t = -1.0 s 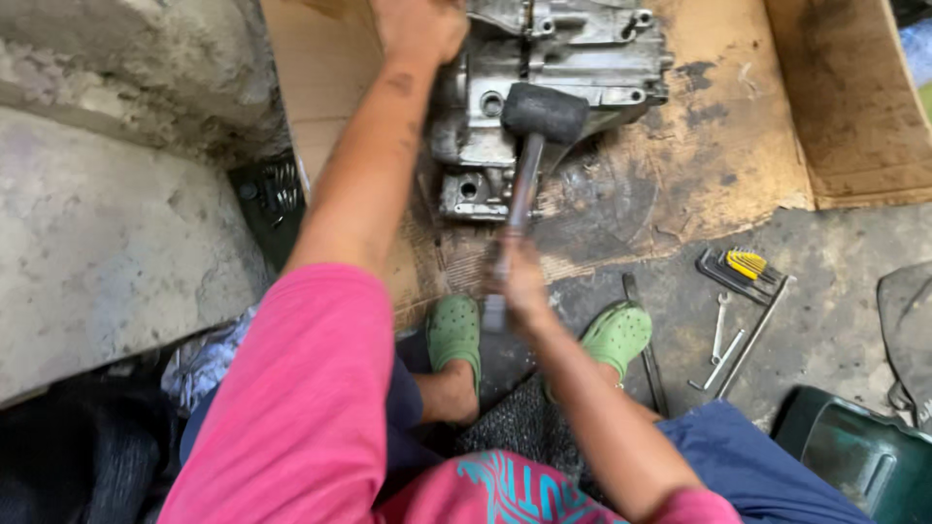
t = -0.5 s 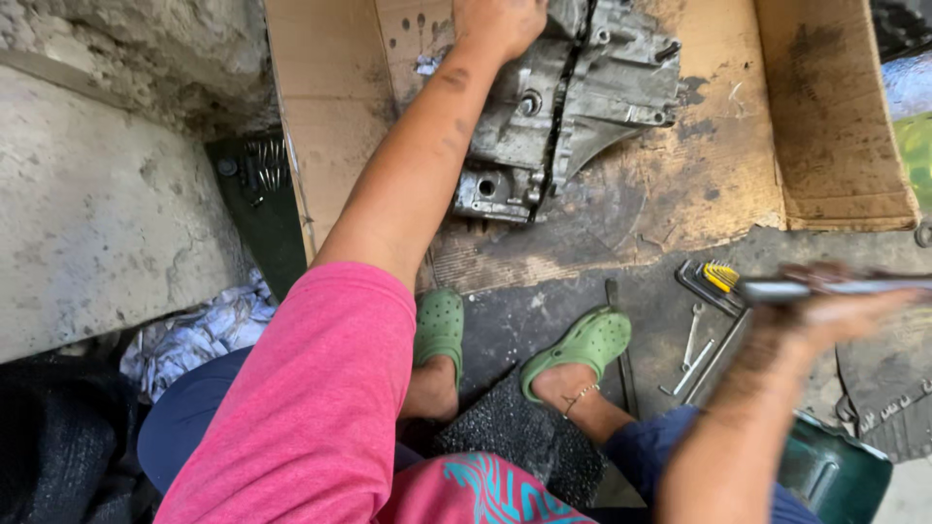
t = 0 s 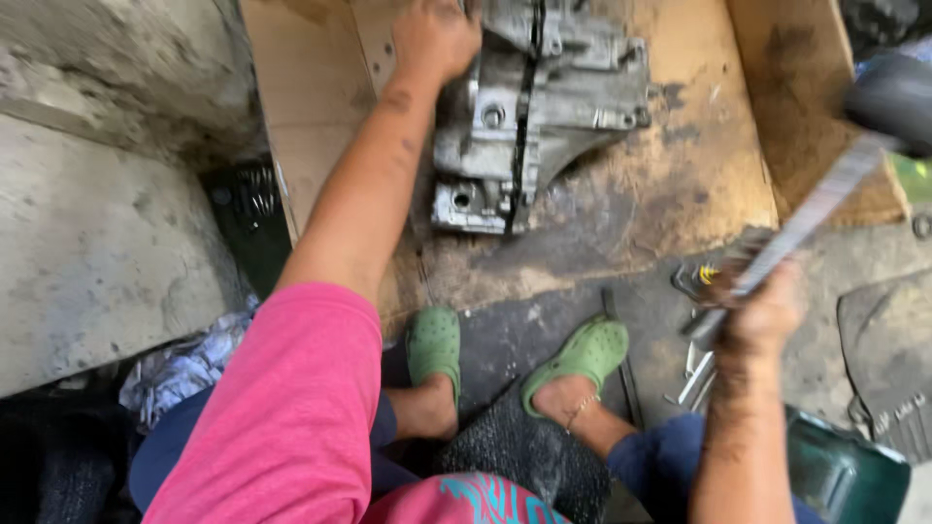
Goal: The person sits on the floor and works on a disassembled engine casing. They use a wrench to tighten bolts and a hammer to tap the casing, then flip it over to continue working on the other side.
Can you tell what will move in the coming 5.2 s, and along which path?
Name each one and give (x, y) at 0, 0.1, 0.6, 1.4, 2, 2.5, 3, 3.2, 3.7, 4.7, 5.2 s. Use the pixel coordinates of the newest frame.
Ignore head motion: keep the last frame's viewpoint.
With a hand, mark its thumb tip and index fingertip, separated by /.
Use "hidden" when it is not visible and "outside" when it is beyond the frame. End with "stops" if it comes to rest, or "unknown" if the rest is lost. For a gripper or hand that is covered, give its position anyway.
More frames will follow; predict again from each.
black rubber mallet: (837, 183) (862, 245) (671, 180) (800, 242) (539, 158) (723, 250) (684, 297) (675, 285) stops
silver metal engine casing: (530, 111) (524, 105) (524, 101) (528, 104) (523, 98) (519, 102) (506, 92) (498, 94) (503, 96) (514, 100) (517, 101)
right hand: (777, 268)/(740, 266) (838, 249)/(784, 240) (654, 255)/(629, 261) (764, 276)/(730, 270) (586, 245)/(593, 237) (755, 301)/(775, 307) (707, 364)/(729, 358) (638, 469)/(643, 478) (677, 383)/(674, 387) (855, 109)/(858, 115) outside

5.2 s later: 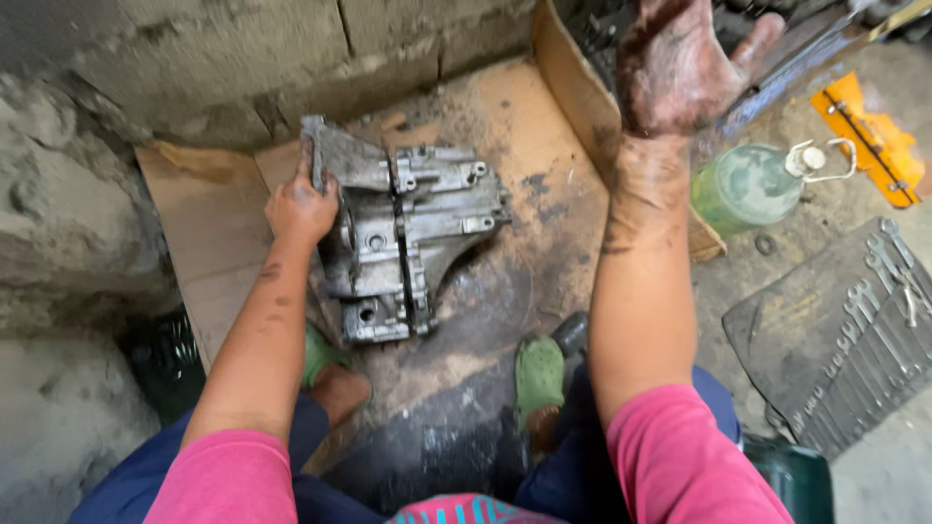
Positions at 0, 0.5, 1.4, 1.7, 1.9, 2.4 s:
left hand: (334, 173)/(307, 136) (341, 165)/(306, 121) (339, 194)/(287, 173) (326, 251)/(278, 229) (328, 256)/(283, 235) (329, 258)/(292, 234)
right hand: (785, 25)/outside (691, 26)/(656, 20) (438, 157)/(459, 125) (377, 117)/(389, 123) (396, 126)/(407, 138) (408, 139)/(428, 135)

